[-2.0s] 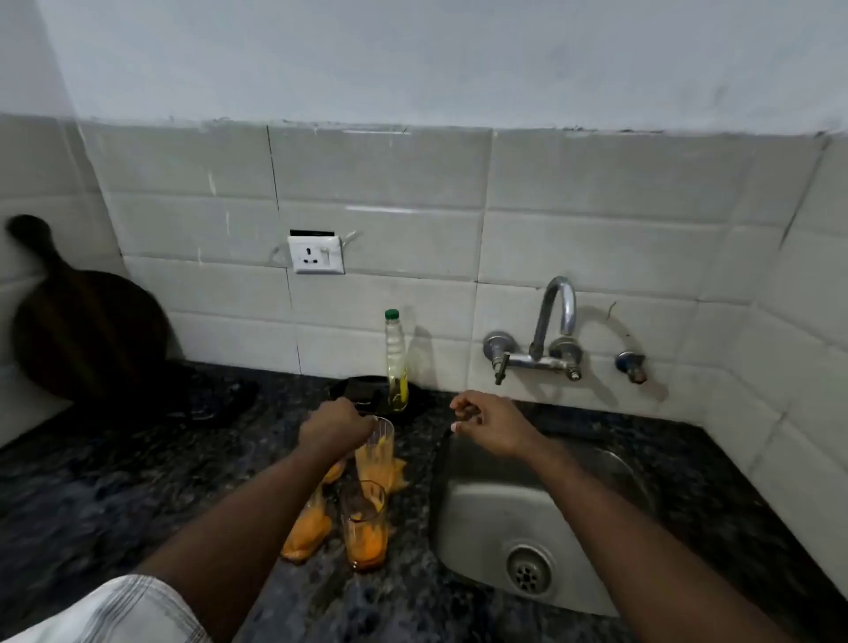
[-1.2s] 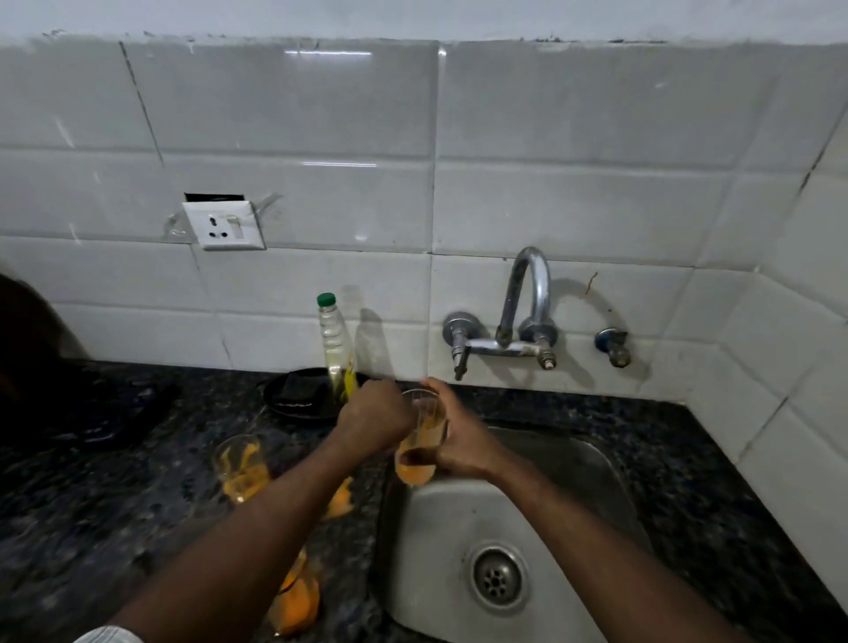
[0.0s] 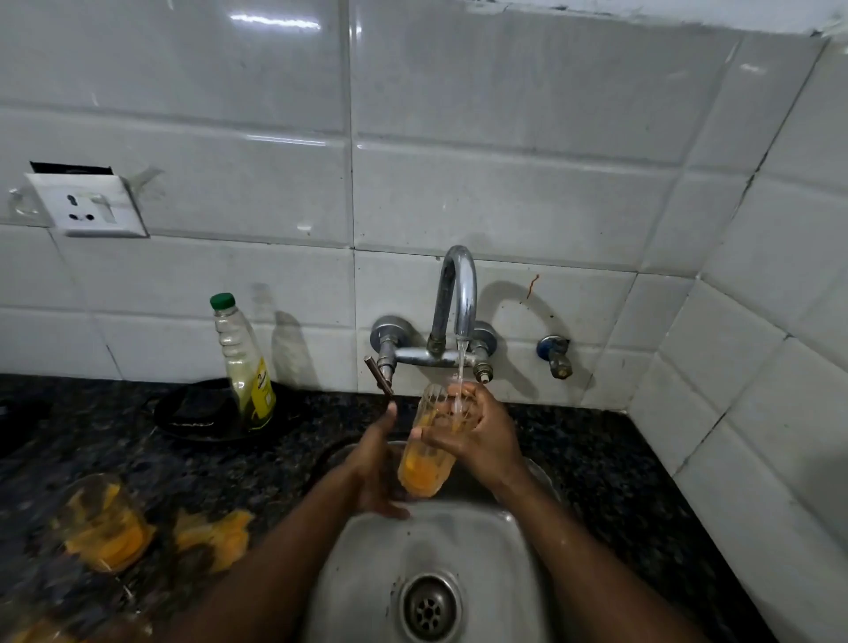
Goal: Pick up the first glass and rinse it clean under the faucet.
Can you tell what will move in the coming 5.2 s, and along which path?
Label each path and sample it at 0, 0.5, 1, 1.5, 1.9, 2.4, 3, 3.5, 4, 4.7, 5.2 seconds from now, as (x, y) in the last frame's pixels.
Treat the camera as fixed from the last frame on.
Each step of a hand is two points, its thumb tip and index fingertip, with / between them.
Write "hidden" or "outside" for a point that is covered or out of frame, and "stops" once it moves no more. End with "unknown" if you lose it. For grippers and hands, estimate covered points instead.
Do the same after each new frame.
clear ribbed drinking glass: (435, 441) (430, 463) (413, 446) (413, 449) (414, 452) (415, 437) (416, 439) (417, 429) stops
left hand: (396, 405)/(424, 452) (406, 425)/(420, 455) (387, 400)/(388, 429) (381, 412)/(389, 439) (388, 412)/(388, 442) (388, 394)/(389, 411) (385, 389)/(385, 423) (382, 387)/(389, 406) (385, 382)/(385, 409) stops
right hand: (417, 435)/(445, 389) (435, 491)/(414, 466) (436, 489)/(392, 461) (435, 482)/(404, 460) (442, 469)/(404, 446) (419, 479)/(387, 442) (417, 469)/(388, 434) (415, 457)/(393, 424) (418, 464)/(385, 435) (416, 469)/(384, 434) (425, 451)/(400, 432)

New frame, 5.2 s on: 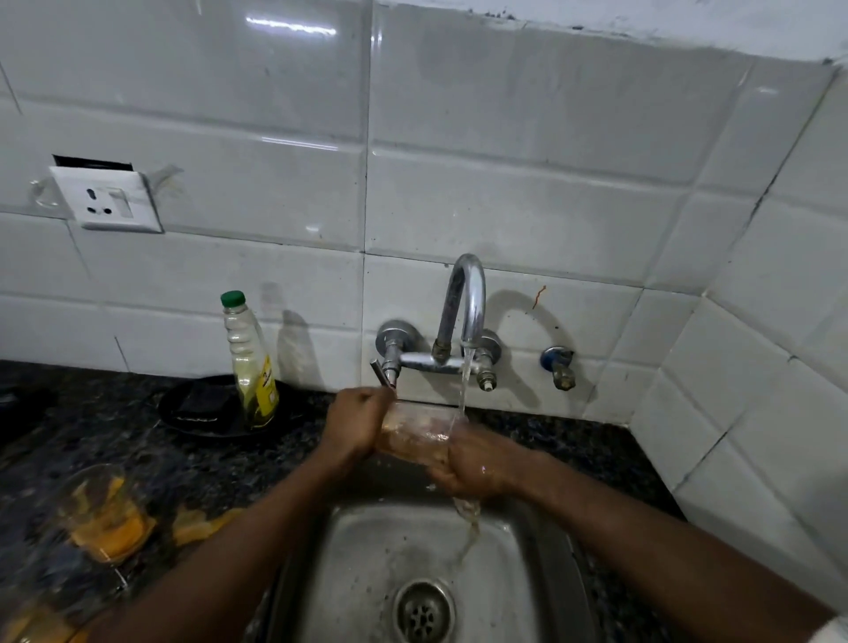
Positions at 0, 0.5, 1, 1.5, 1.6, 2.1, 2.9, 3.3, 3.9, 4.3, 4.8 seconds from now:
clear ribbed drinking glass: (419, 434) (423, 430) (417, 432) (420, 432) (422, 430) (419, 423) (417, 417) (427, 422) (424, 419) (425, 408) (424, 415)
left hand: (395, 382)/(394, 410) (392, 383)/(396, 403) (395, 394)/(404, 419) (392, 389)/(400, 414) (390, 392)/(398, 416) (393, 394)/(404, 413) (389, 400)/(390, 397) (403, 397)/(400, 405) (388, 377)/(389, 403) (392, 374)/(390, 390) (392, 380)/(398, 410)
right hand: (427, 456)/(403, 436) (430, 455)/(400, 444) (445, 449)/(404, 434) (449, 462)/(413, 445) (449, 460)/(408, 439) (453, 451)/(424, 441) (450, 396)/(432, 409) (457, 398)/(444, 412) (448, 401)/(437, 409) (454, 392)/(441, 400) (444, 393)/(434, 398)

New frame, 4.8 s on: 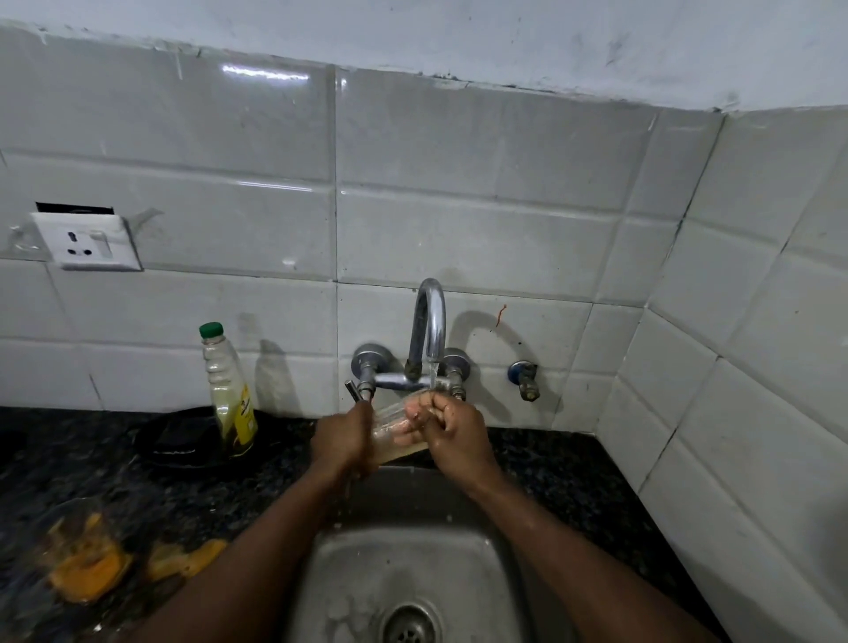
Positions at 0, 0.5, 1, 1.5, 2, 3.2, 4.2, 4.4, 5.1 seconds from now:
clear ribbed drinking glass: (396, 430) (398, 421) (390, 423) (393, 429) (389, 420) (407, 424) (422, 427) (425, 427) (408, 425)
left hand: (365, 398)/(373, 427) (365, 383)/(367, 407) (361, 398)/(363, 411) (365, 396)/(365, 429) (351, 389)/(357, 402) (388, 391)/(394, 412) (425, 402)/(417, 407) (421, 376)/(420, 398) (379, 404)/(383, 417)
right hand: (413, 406)/(404, 412) (421, 402)/(407, 409) (415, 404)/(403, 409) (406, 406)/(399, 408) (407, 413)/(401, 405) (417, 459)/(405, 406) (416, 475)/(409, 432) (407, 461)/(410, 412) (401, 406)/(423, 383)

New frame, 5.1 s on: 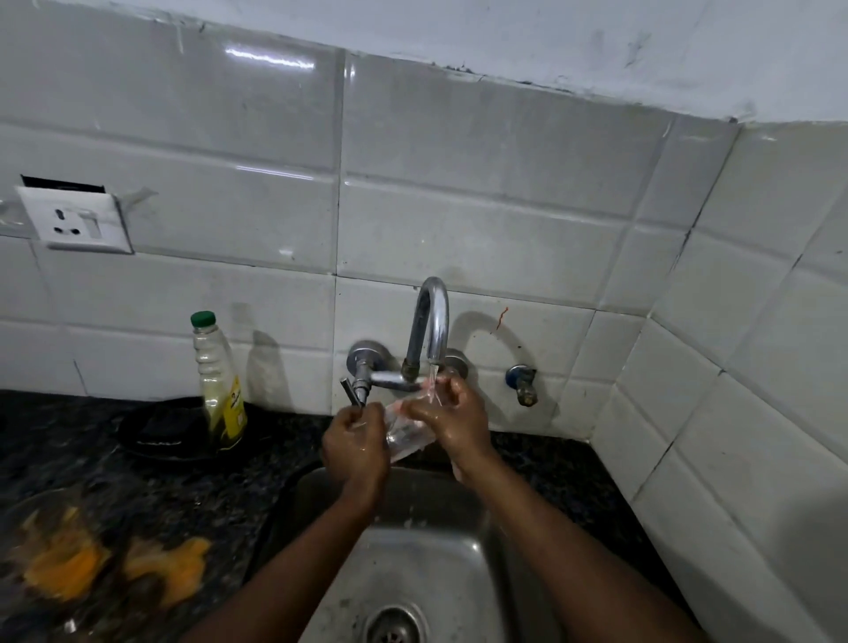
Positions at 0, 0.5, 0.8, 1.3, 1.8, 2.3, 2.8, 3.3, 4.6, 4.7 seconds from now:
clear ribbed drinking glass: (404, 427) (404, 432) (404, 432) (402, 441) (398, 445) (408, 442) (417, 430) (415, 432) (398, 425) (397, 433)
left hand: (375, 404)/(379, 417) (381, 391)/(387, 408) (380, 385)/(385, 399) (390, 399)/(393, 422) (399, 418)/(398, 410) (405, 392)/(403, 405) (371, 369)/(396, 396) (392, 427)/(430, 444) (370, 405)/(387, 430) (378, 402)/(397, 426)
right hand: (398, 407)/(421, 384) (413, 452)/(401, 399) (409, 458)/(405, 405) (408, 473)/(403, 416) (397, 494)/(394, 426) (399, 481)/(405, 415) (392, 466)/(413, 387) (390, 411)/(442, 391) (391, 424)/(398, 433) (387, 430)/(394, 440)

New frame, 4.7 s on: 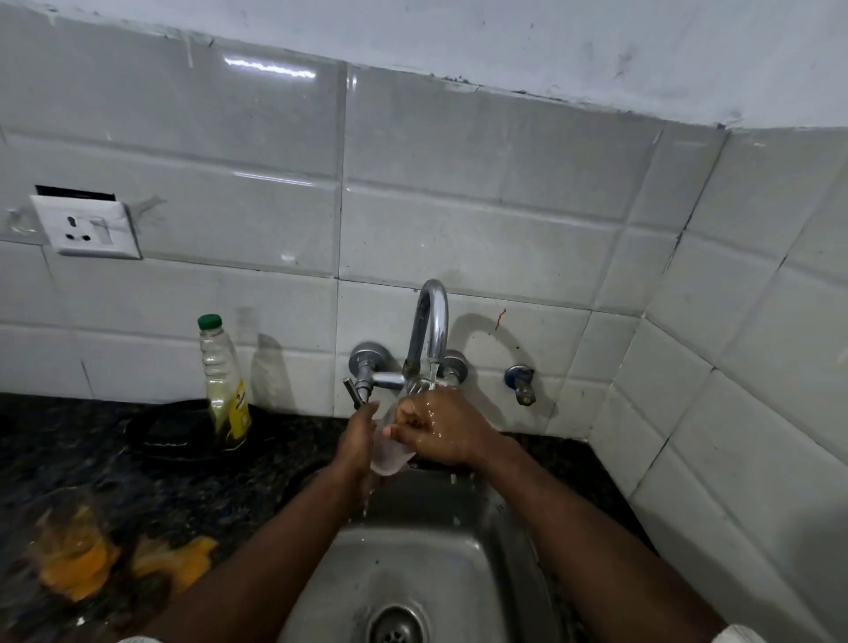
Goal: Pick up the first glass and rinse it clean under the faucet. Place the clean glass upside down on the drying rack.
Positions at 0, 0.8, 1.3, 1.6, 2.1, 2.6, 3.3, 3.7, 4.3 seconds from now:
clear ribbed drinking glass: (399, 431) (419, 428) (413, 428) (411, 431) (436, 478) (301, 463) outside outside outside
left hand: (380, 402)/(398, 425) (353, 381)/(356, 392) (366, 394)/(370, 423) (388, 409)/(409, 421) (447, 391)/(421, 393) (185, 440)/(181, 458) outside outside outside
right hand: (389, 427)/(396, 437) (391, 414)/(414, 422) (392, 405)/(415, 422) (417, 398)/(421, 416) (388, 484)/(405, 423) (275, 481)/(301, 439) outside outside outside

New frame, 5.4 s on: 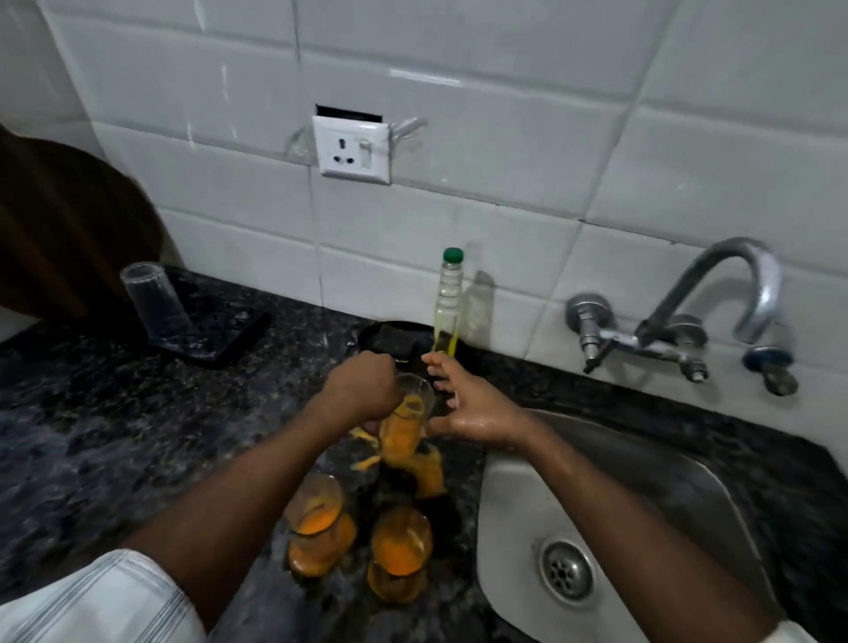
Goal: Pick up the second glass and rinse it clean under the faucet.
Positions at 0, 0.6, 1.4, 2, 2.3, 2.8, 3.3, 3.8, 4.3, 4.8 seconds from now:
clear ribbed drinking glass: (404, 419) (640, 407) (636, 409) (627, 425) (613, 425) (607, 425) (629, 411) (611, 415) (623, 410) (616, 410)
metal faucet lever handle: (598, 355) (610, 341) (612, 351) (621, 356) stops
left hand: (393, 387)/(379, 395) (628, 355)/(594, 356) (616, 343)/(592, 381) (639, 395)/(646, 426) (611, 390)/(619, 408) (618, 380)/(613, 398) (641, 371)/(635, 386) (614, 380)/(607, 402) (631, 366)/(621, 392) (623, 367)/(612, 391)
right hand: (415, 431)/(420, 359) (641, 401)/(667, 375) (643, 407)/(669, 375) (659, 449)/(648, 426) (649, 461)/(611, 422) (639, 453)/(602, 422) (631, 447)/(613, 407) (644, 430)/(619, 409) (635, 439)/(612, 409) (645, 436)/(615, 410)

